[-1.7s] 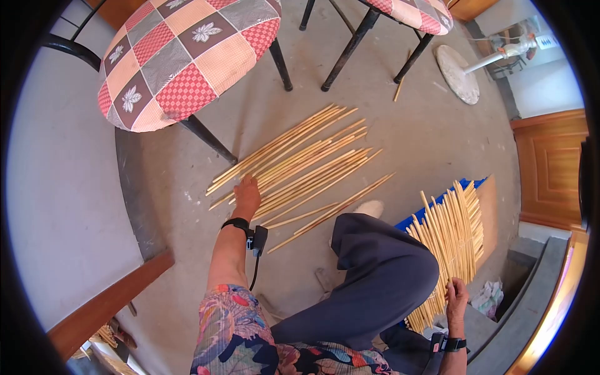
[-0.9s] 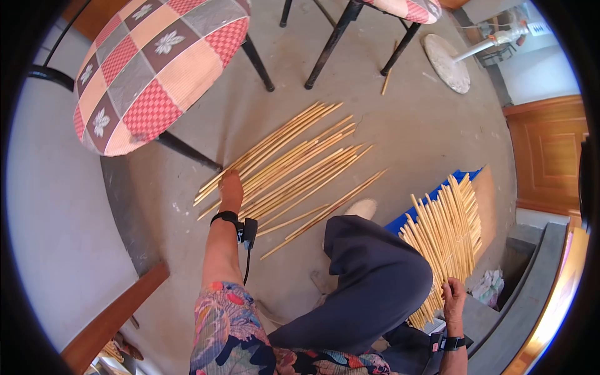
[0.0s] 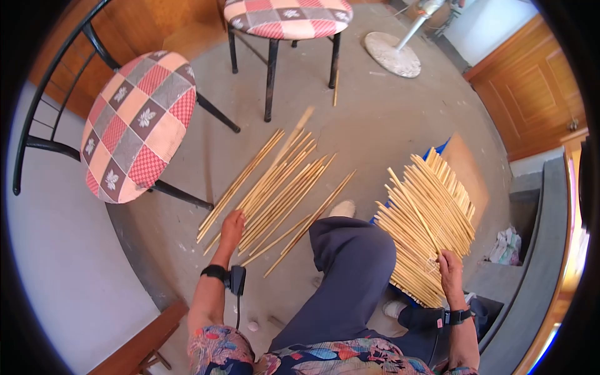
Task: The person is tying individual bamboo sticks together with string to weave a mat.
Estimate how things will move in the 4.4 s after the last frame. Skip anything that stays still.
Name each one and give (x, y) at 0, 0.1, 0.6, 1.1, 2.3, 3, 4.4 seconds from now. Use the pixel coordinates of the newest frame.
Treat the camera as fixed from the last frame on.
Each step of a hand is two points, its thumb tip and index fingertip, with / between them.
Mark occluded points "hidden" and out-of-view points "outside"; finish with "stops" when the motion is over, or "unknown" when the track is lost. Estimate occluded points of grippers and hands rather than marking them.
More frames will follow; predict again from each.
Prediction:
bamboo stick: (420, 217) (428, 214) (508, 239) (520, 295) (491, 220) (474, 236) (472, 225)
bamboo stick: (266, 174) (298, 171) (442, 260) (476, 276) (468, 203) (469, 229) (468, 223)
left hand: (241, 219)/(242, 214) (253, 224)/(257, 219) (333, 275)/(345, 266) (420, 270)/(437, 266) (472, 201)/(470, 203) (472, 229)/(473, 228) (471, 213)/(472, 212)
right hand: (439, 258)/(438, 256) (444, 259)/(443, 256) (485, 279)/(483, 269) (508, 297)/(505, 293) (486, 261)/(480, 256) (475, 254)/(480, 247) (494, 263)/(491, 256)

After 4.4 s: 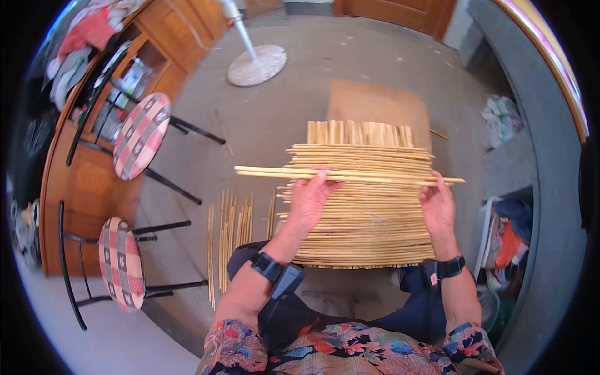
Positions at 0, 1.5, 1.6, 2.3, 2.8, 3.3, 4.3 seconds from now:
bamboo stick: (349, 174) (367, 176) (414, 168) (392, 170) (373, 172) (382, 176) (374, 184)
bamboo stick: (339, 178) (345, 194) (340, 192) (363, 166) (360, 175) (370, 180) (367, 178)
left hand: (321, 173)/(326, 168) (356, 195)/(363, 187) (352, 192)/(359, 185) (329, 174)/(338, 168) (320, 170)/(326, 165) (328, 174)/(333, 168) (333, 176)/(341, 170)
right hand: (441, 179)/(433, 174) (390, 193)/(391, 187) (412, 177)/(414, 171) (428, 170)/(423, 167) (408, 177)/(397, 181) (430, 176)/(420, 171) (420, 183)/(411, 180)

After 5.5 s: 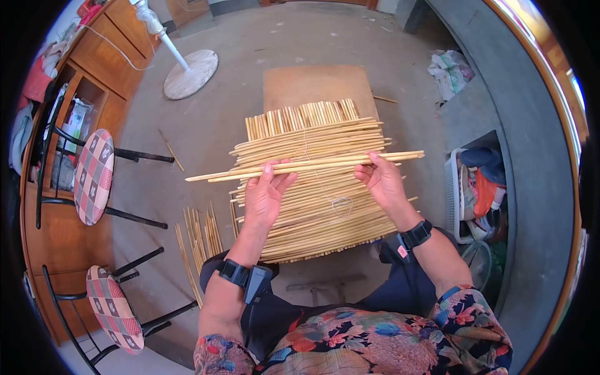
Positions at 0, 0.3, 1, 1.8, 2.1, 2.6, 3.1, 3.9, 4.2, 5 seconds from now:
bamboo stick: (319, 167) (322, 167) (314, 167) (308, 131) (306, 131) (308, 129) (296, 128) (302, 129) (302, 129) (294, 168)
bamboo stick: (307, 164) (311, 165) (303, 164) (298, 129) (299, 130) (300, 127) (288, 128) (294, 128) (294, 128) (285, 169)
left hand: (268, 166)/(277, 161) (271, 169)/(278, 165) (268, 168)/(274, 164) (281, 184)/(294, 187) (293, 187)/(301, 191) (296, 183)/(301, 186) (293, 181)/(300, 183) (304, 187)/(309, 188) (304, 188)/(309, 189) (278, 173)/(271, 166)
right hand: (375, 154)/(367, 154) (376, 154)/(368, 154) (345, 180)/(345, 181) (318, 135)/(311, 127) (312, 132)/(308, 126) (306, 131)/(302, 126) (301, 130)/(295, 125) (305, 130)/(301, 125) (305, 130)/(300, 125) (298, 175)/(285, 167)

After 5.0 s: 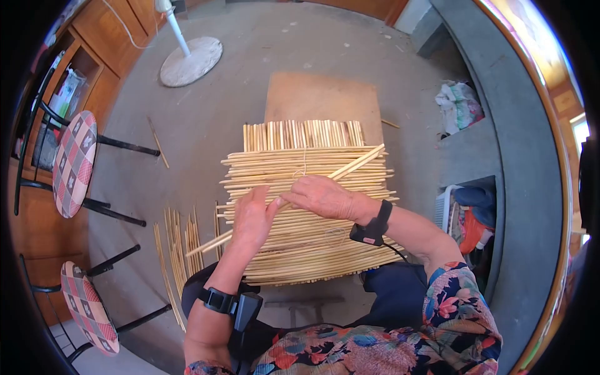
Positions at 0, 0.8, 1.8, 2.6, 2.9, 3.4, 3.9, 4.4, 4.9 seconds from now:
bamboo stick: (296, 199) (286, 199) (309, 147) stops
bamboo stick: (286, 199) (279, 199) (301, 146) stops
left hand: (278, 203)/(271, 192) (282, 199)/(280, 210) (296, 206)/(299, 191) (300, 224)/(303, 209) (300, 224)/(303, 209) (297, 221)/(298, 207) (298, 222)/(299, 209) (299, 223)/(301, 209) (298, 217)/(299, 203)
right hand: (299, 206)/(286, 196) (297, 203)/(288, 190) (317, 152)/(315, 144) (312, 149)/(309, 143) stops

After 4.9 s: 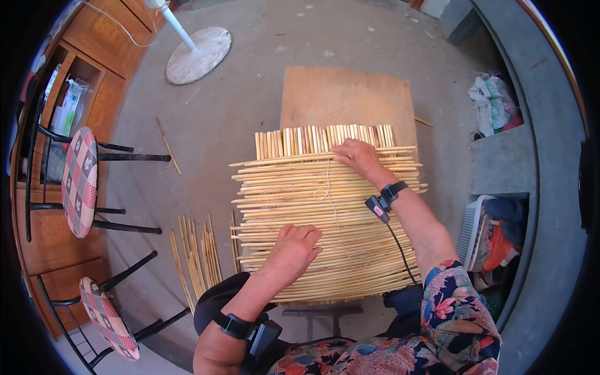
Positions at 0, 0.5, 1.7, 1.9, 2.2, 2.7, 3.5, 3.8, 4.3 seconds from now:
bamboo stick: (330, 157) (331, 157) (324, 161) (312, 189) (300, 246) (296, 272) outside outside (304, 336)
bamboo stick: (321, 155) (322, 155) (314, 159) (302, 188) (294, 245) (289, 271) outside outside (299, 335)
left hand: (318, 251)/(320, 235) (320, 254)/(322, 239) (315, 240)/(312, 224) (301, 226)/(298, 208) (296, 246)/(297, 248) (296, 275)/(296, 284) outside outside (291, 349)/(295, 351)
right hand: (337, 160)/(335, 152) (336, 162)/(334, 153) (335, 165)/(332, 155) (328, 189)/(322, 178) (310, 253)/(298, 245) (305, 286)/(292, 275) outside outside (361, 272)/(361, 267)

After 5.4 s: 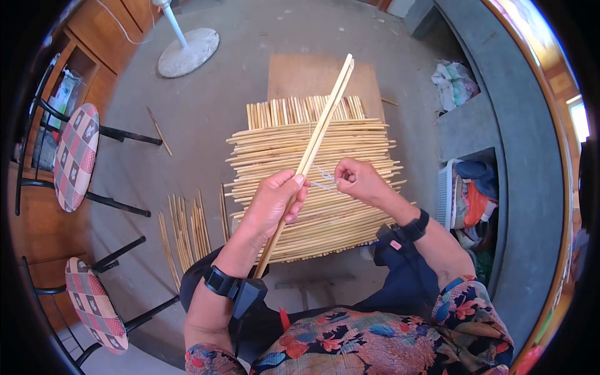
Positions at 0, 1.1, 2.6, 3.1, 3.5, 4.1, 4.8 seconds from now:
bamboo stick: (307, 167) (331, 172) (332, 164) (332, 165) (332, 166) (332, 167) (331, 171)
bamboo stick: (303, 165) (327, 170) (326, 162) (327, 163) (327, 163) (327, 164) (326, 169)
white string with needle: (324, 180) (342, 178) (345, 174) (344, 174) (345, 173) (342, 174) (338, 178)
left hand: (302, 178)/(308, 187) (324, 185)/(330, 193) (320, 182)/(327, 189) unknown
right hand: (337, 185)/(339, 183) (343, 193)/(341, 187) (346, 197)/(330, 185) (345, 198)/(329, 186) (345, 198)/(329, 186) (342, 196)/(336, 192) (346, 198)/(337, 196)

